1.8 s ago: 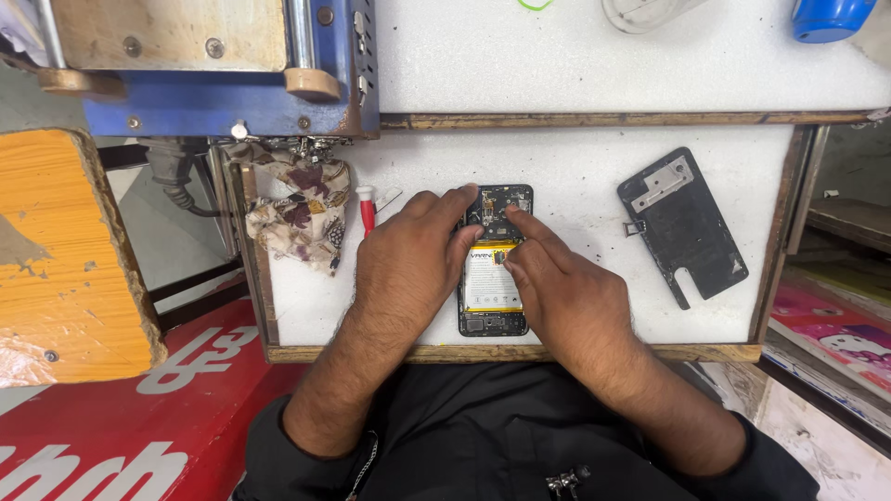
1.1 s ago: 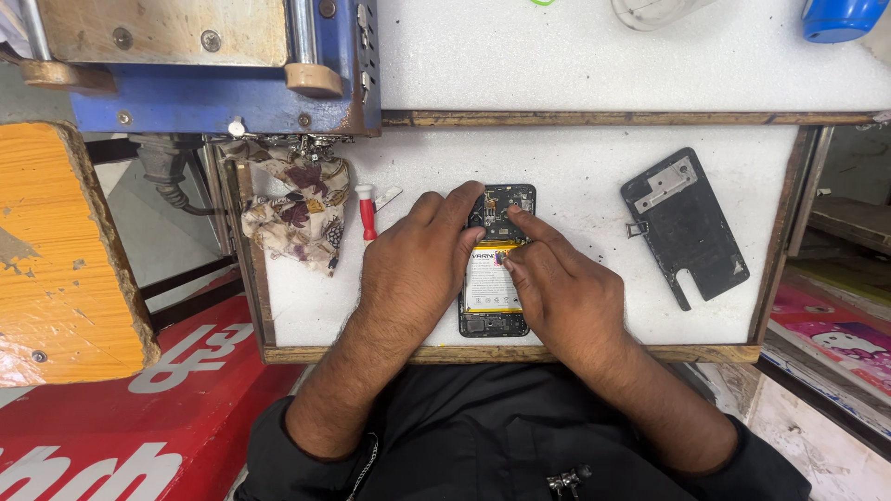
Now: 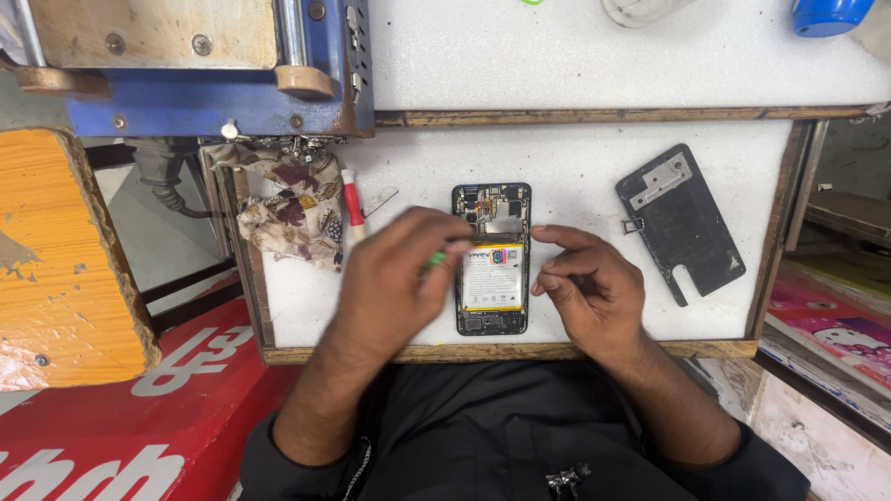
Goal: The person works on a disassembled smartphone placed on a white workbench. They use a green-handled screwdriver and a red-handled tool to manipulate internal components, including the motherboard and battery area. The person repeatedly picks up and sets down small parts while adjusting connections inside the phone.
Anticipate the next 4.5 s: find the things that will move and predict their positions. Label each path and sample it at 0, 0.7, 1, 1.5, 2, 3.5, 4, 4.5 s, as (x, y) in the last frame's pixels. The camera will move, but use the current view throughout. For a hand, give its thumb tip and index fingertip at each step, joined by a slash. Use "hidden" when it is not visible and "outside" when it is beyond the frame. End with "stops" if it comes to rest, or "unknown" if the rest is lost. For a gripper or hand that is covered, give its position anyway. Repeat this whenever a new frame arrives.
green-handled screwdriver: (436, 259) (361, 229) (372, 270) (360, 267) stops
black motherboard cover plate: (463, 202) (400, 183) (400, 184) (400, 184) (409, 178) (512, 217) (513, 215) (504, 213)
floral patterned cloth: (291, 206) (291, 206) (291, 206) (291, 206) (259, 202) (277, 207) stops
left hand: (469, 243)/(466, 229) (378, 203)/(363, 165) (399, 241)/(392, 217) (414, 255)/(393, 218) (422, 223)/(387, 151) (497, 239)/(516, 167) (497, 238)/(515, 168) (486, 253)/(481, 191)
right hand: (545, 274)/(552, 270) (530, 266)/(530, 259) (525, 269)/(535, 263) (531, 264)/(535, 258) (530, 264)/(534, 257) (522, 268)/(530, 260) (521, 263)/(527, 254) (514, 257)/(518, 252)

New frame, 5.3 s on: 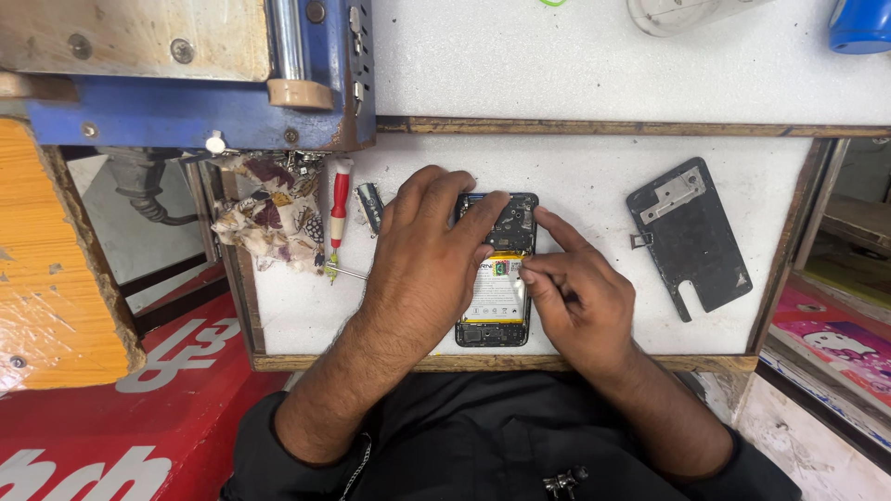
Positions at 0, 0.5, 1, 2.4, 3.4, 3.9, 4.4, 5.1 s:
green-handled screwdriver: (352, 273) (352, 273) (423, 292) (473, 314) (486, 299) (418, 215) (406, 188) (410, 191)
black motherboard cover plate: (511, 223) (400, 253) (411, 242) (411, 242) (411, 242) hidden hidden hidden
left hand: (490, 250)/(499, 195) (369, 248)/(366, 225) (417, 309)/(420, 272) (497, 307)/(448, 272) (509, 285)/(470, 268) (437, 200)/(378, 157) (423, 178)/(364, 137) (428, 178)/(368, 140)
right hand: (525, 270)/(531, 267) (533, 272)/(538, 268) (529, 268)/(532, 261) (505, 271)/(511, 260) (500, 265)/(510, 254) (495, 265)/(509, 241) (471, 276)/(485, 220) (469, 275)/(487, 219)

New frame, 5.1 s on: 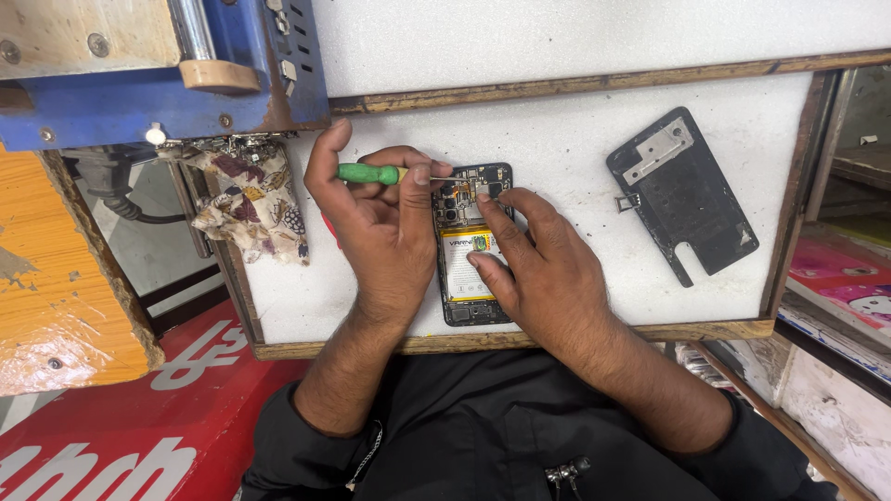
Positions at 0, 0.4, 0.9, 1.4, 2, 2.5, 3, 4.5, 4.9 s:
green-handled screwdriver: (390, 175) (420, 193) (417, 198) hidden hidden hidden hidden (452, 189) (468, 195)
left hand: (419, 164)/(355, 131) (449, 183)/(406, 155) (447, 188)/(407, 167) (487, 199)/(476, 178) (471, 198)/(477, 147) (473, 192)/(506, 149) (468, 213)/(480, 162) (467, 190)/(453, 154) (480, 211)/(507, 188)

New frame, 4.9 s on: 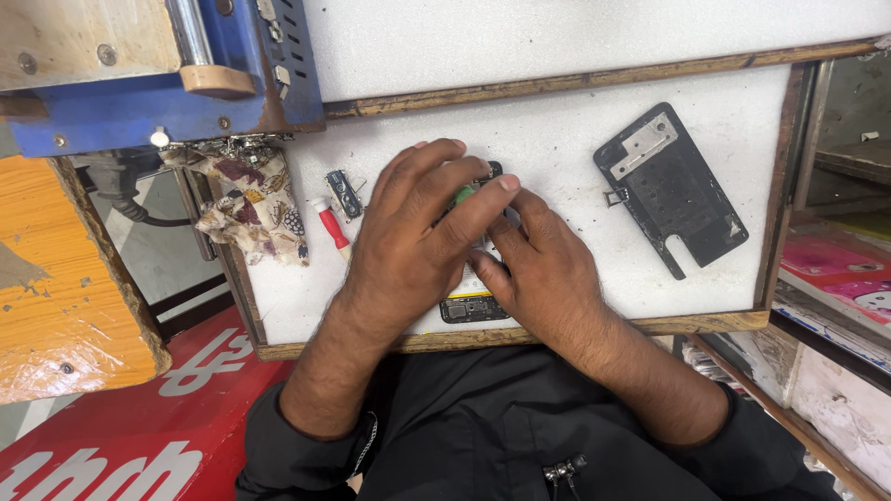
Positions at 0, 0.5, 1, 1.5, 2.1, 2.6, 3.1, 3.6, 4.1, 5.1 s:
left hand: (477, 213)/(501, 188) (464, 198)/(488, 159) (466, 201)/(503, 159) (451, 190)/(479, 147) (467, 221)/(490, 184) (453, 217)/(496, 182) (454, 205)/(487, 170) (475, 210)/(521, 179) (459, 190)/(498, 155) (457, 197)/(499, 156)

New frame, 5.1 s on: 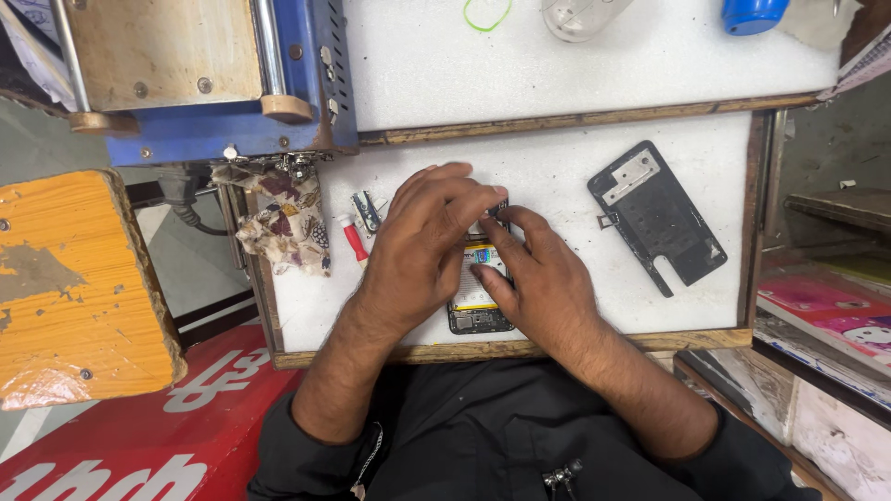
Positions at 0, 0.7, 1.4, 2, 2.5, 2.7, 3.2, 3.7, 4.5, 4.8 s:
green-handled screwdriver: hidden hidden (309, 215) (302, 239) stops
left hand: (464, 224)/(504, 185) (484, 219)/(516, 189) (339, 248)/(334, 211) (416, 271)/(421, 227) (419, 281)/(416, 248) (413, 275)/(396, 251) (398, 253)/(386, 242) (517, 323)/(518, 302) (476, 244)/(479, 224) (463, 244)/(475, 219)
right hand: (478, 272)/(486, 217) (481, 270)/(492, 219) (502, 262)/(495, 231) (568, 293)/(556, 281) (657, 267)/(650, 256) (651, 260)/(650, 248) (589, 262)/(597, 247) (563, 308)/(559, 309) (520, 301)/(510, 286) (503, 308)/(495, 291)

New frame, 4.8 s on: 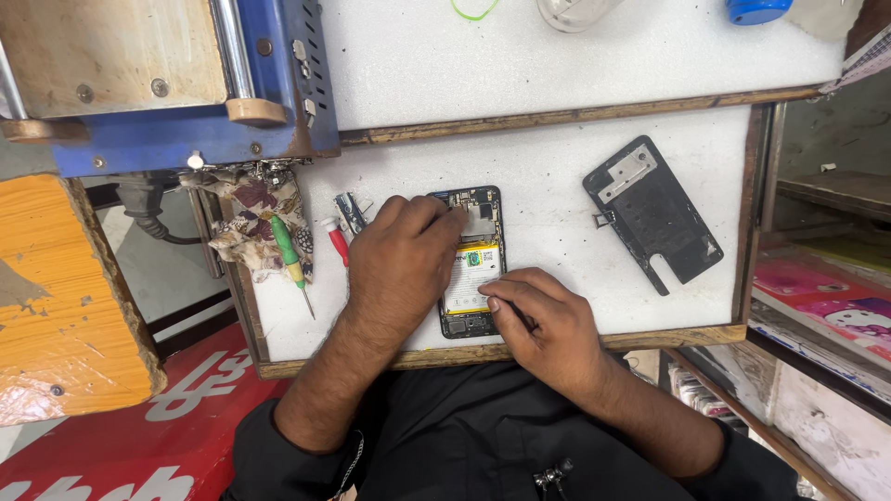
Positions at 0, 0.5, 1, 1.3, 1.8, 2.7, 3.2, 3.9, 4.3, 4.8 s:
green-handled screwdriver: (291, 259) (291, 259) (291, 259) (291, 259) (291, 259) (205, 298) (417, 192) (404, 192) stops
left hand: (452, 239)/(463, 213) (444, 237)/(458, 214) (384, 224)/(377, 210) (345, 226)/(329, 224) (372, 259)/(347, 266) (257, 290)/(181, 263) (441, 203)/(391, 150) (426, 202)/(373, 148) stops
right hand: (494, 303)/(486, 286) (486, 305)/(480, 288) (490, 304)/(482, 287) (496, 299)/(488, 282) (503, 295)/(496, 278) (492, 281)/(486, 265) stops

